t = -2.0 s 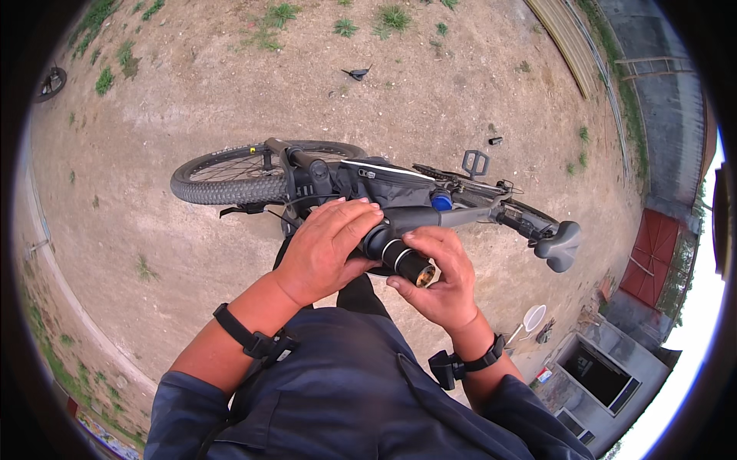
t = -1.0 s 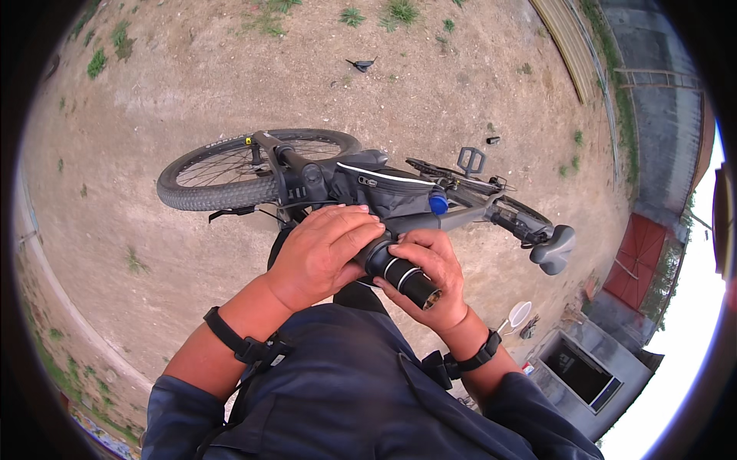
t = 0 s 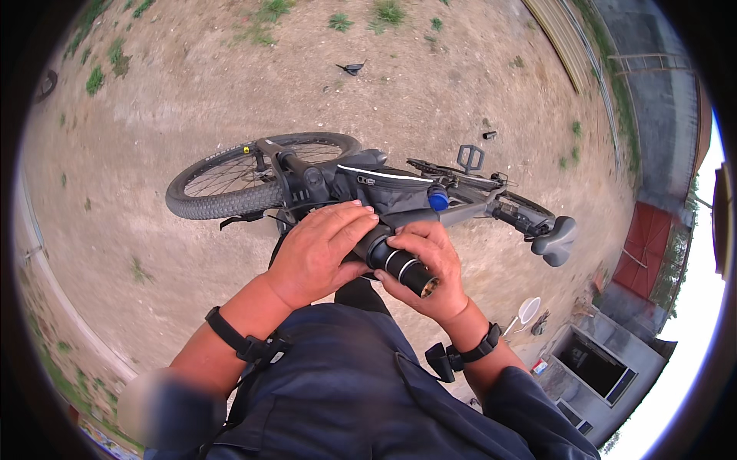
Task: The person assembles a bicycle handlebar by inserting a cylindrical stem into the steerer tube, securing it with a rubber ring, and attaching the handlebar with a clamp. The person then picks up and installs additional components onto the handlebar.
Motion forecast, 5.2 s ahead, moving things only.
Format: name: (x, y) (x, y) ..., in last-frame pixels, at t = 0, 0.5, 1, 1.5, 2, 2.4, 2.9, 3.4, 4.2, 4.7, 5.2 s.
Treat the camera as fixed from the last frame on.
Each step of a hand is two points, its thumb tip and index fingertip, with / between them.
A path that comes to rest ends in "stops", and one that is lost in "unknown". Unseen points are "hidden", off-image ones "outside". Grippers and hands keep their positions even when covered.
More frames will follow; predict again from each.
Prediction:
gray mountain bicycle: (409, 201) (404, 203) (426, 179) stops
left hand: (360, 265)/(375, 219) (359, 260)/(374, 217) (328, 265)/(315, 221) (287, 304)/(275, 276) (307, 332)/(297, 310) (333, 339)/(327, 322) (376, 349)/(371, 335) (374, 337)/(370, 321) (365, 333)/(359, 317) (387, 323)/(381, 307) (475, 311)/(471, 297)
right hand: (381, 273)/(390, 239) (382, 275)/(400, 237) (481, 270)/(503, 250) (460, 315)/(470, 303) (431, 339)/(438, 327) (434, 342)/(439, 332) (450, 345)/(453, 340) (438, 346)/(440, 341) (453, 339)/(457, 332) (461, 345)/(462, 339) (502, 345)/(500, 343)

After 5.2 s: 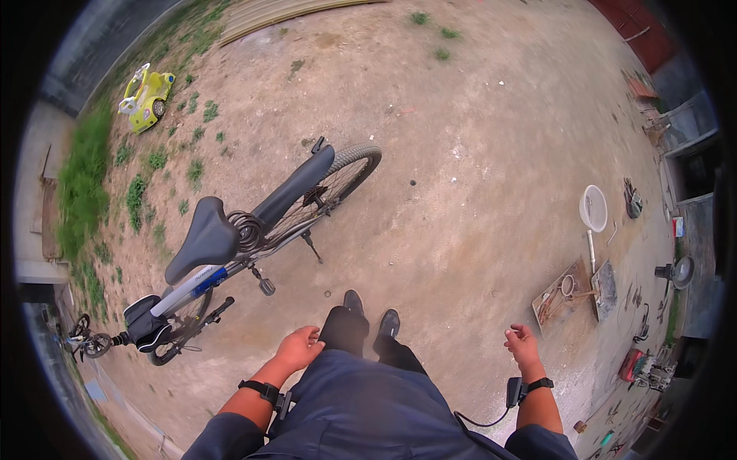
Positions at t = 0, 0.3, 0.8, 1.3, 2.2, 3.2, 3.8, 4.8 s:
black cylindrical stem riser: (318, 145) (318, 145) (318, 145) (318, 145) (321, 150) (304, 95) (288, 70) (319, 144)
left hand: (322, 345)/(317, 330) (329, 296)/(321, 287) (309, 239)/(314, 244) (408, 210)/(422, 222) (412, 208)/(423, 219) (405, 227)/(406, 238) (290, 86)/(275, 100) (341, 200)/(297, 224)
right hand: (506, 332)/(510, 328) (492, 220)/(495, 212) (373, 113)/(367, 111) (347, 129)/(336, 132) (338, 145)/(336, 151) (321, 87)/(315, 93) (330, 65)/(286, 70) (352, 111)/(309, 129)

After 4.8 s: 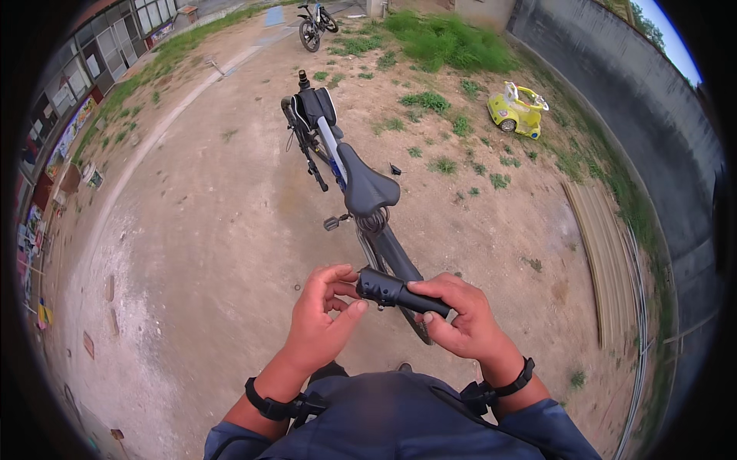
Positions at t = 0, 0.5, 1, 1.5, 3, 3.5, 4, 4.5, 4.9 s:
gray mountain bicycle: (351, 178) (351, 178) (351, 178) (351, 178) (351, 178) (321, 182) (330, 189) (345, 184) (347, 177)
black cylindrical stem riser: (401, 294) (263, 206) (235, 135) (282, 83) (290, 88) (295, 85) (299, 84) (305, 78) (301, 69)
left hand: (362, 304)/(351, 272) (269, 251)/(271, 224) (251, 145)/(249, 134) (292, 87)/(292, 80) (298, 96)/(297, 84) (300, 94)/(299, 86) (302, 95)/(300, 87) (287, 104)/(284, 103) (294, 105)/(286, 113)
right hand: (426, 320)/(411, 289) (257, 216)/(256, 191) (291, 119)/(299, 106) (305, 98)/(316, 85) (299, 100)/(302, 87) (291, 88)/(291, 72) (291, 90)/(289, 78) (299, 90)/(296, 81) (299, 88)/(302, 80)

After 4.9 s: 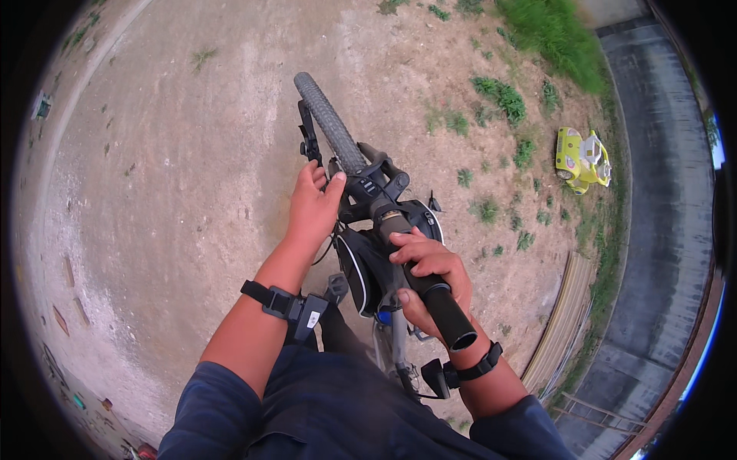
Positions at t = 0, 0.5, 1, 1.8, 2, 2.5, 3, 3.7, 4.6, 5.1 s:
gray mountain bicycle: (386, 276) (368, 271) (370, 269) (393, 283) (399, 283) (395, 272) (397, 273) (396, 287) (377, 288) (371, 288)
black cylindrical stem riser: (440, 304) (439, 309) (439, 317) (463, 345) (472, 340) (472, 340) (471, 331) (466, 317) (477, 323) (486, 329)
left hand: (339, 175)/(313, 162) (335, 136)/(322, 145) (338, 128)/(332, 133) (390, 133)/(372, 130) (388, 142)/(361, 129) (416, 296)/(450, 258) (424, 288)/(442, 266) (437, 279)/(441, 267) (431, 273)/(433, 259) (426, 269)/(436, 248)
right hand: (395, 290)/(415, 270) (387, 312)/(409, 293) (388, 312)/(412, 291) (418, 324)/(434, 307) (423, 327)/(439, 308) (422, 336)/(441, 313) (421, 325)/(440, 307) (415, 301)/(448, 270) (406, 304)/(441, 266) (401, 296)/(425, 268)

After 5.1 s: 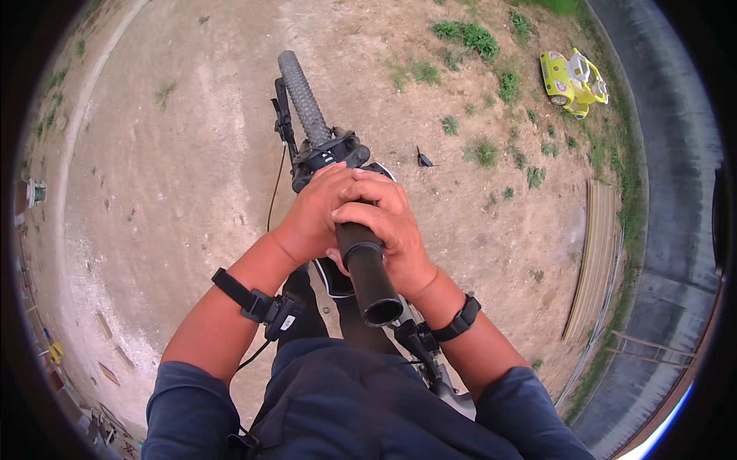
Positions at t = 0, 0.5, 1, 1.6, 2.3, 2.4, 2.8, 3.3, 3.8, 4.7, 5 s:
gray mountain bicycle: (357, 259) (358, 260) (359, 257) (357, 258) (355, 260) (355, 260) (379, 263) stops
black frame bag with white trim: (337, 276) (337, 276) (337, 276) (337, 276) (337, 276) (337, 276) (337, 276) (337, 276) (337, 276) (362, 266) (357, 260)
left hand: (369, 221)/(373, 194) (366, 225)/(372, 195) (367, 232)/(375, 200) (362, 221)/(367, 185) (340, 235)/(346, 166) (340, 237)/(340, 167) (309, 240)/(300, 176) (255, 272)/(257, 239) (306, 273)/(283, 241) (299, 271)/(300, 229) (302, 274)/(303, 229)
right hand: (331, 255)/(335, 215) (328, 254)/(331, 224) (329, 247)/(331, 223) (328, 245)/(333, 209) (344, 239)/(346, 198) (344, 240)/(347, 197) (373, 256)/(389, 213) (428, 337)/(451, 320) (371, 356)/(379, 343) (332, 265)/(330, 252) (328, 254)/(327, 248)

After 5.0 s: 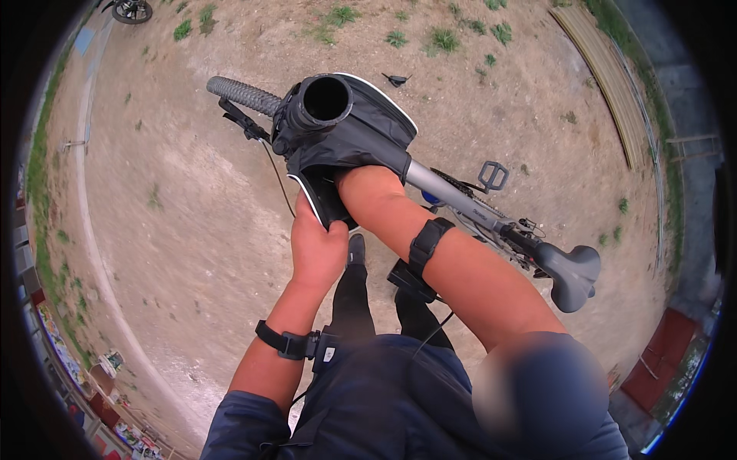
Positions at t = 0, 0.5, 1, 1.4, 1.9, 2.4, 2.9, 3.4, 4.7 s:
thick black spacer ring: hidden (377, 195) (388, 209) (463, 282) (455, 340) (421, 341) (401, 298) (393, 286) (404, 263)
black spacer ring: hidden hidden hidden hidden (400, 286) (400, 286) (400, 286) (394, 286) (406, 264)
left hand: (334, 221)/(310, 183) (337, 217)/(309, 181) (343, 213)/(312, 184) (334, 230)/(314, 204) (339, 298)/(332, 282) (341, 351)/(339, 339) (314, 340)/(316, 329) (311, 329)/(311, 317) (310, 328)/(311, 316)
right hand: (352, 193)/(349, 190) (373, 204)/(369, 190) (396, 208)/(378, 193) (464, 280)/(457, 264) (455, 340)/(451, 331) (416, 341)/(420, 334) (396, 298)/(402, 293) (390, 288)/(395, 285) (401, 267)/(406, 260)

